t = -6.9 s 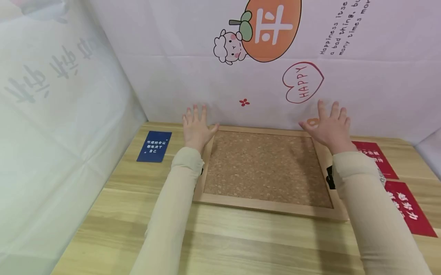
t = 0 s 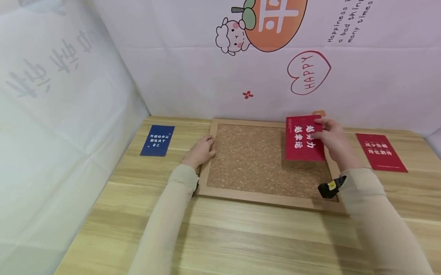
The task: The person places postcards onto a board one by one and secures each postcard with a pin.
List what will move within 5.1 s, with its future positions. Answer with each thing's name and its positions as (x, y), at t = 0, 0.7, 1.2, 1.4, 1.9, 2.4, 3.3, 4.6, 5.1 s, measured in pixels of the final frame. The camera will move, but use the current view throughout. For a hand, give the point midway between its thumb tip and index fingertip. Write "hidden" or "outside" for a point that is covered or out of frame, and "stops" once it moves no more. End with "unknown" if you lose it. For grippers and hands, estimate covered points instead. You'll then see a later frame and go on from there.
red postcard with large white characters: (305, 138) (258, 145) (239, 153) (235, 155) (231, 157) (227, 159) stops
right hand: (318, 126) (270, 135) (251, 144) (247, 147) (244, 149) (241, 150) (240, 151) (245, 149) (270, 146)

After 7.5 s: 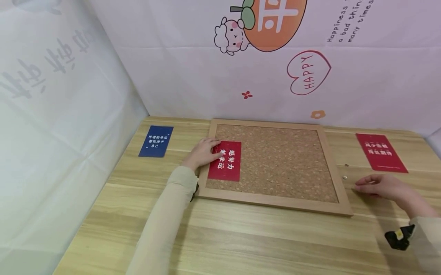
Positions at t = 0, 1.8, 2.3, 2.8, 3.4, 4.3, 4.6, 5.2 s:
small metal push pin: (357, 189) hidden (352, 167) (335, 161) (312, 150) (263, 134) (249, 137) (233, 143)

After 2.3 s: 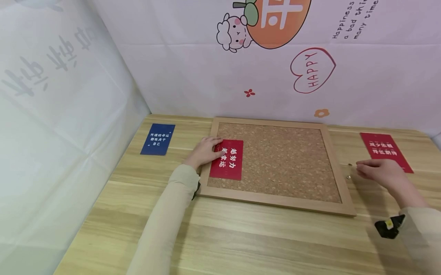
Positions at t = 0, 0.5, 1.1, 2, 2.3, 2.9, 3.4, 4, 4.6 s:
small metal push pin: (356, 167) (338, 161) (315, 150) (266, 133) (252, 135) (235, 142) (228, 142) stops
right hand: (362, 164) (344, 158) (318, 146) (269, 133) (256, 134) (239, 140) (234, 141) stops

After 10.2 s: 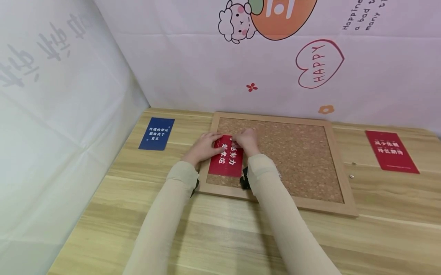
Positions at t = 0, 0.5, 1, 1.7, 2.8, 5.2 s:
right hand: (237, 139) (238, 138) (238, 138) (238, 136) (261, 128) (408, 163)

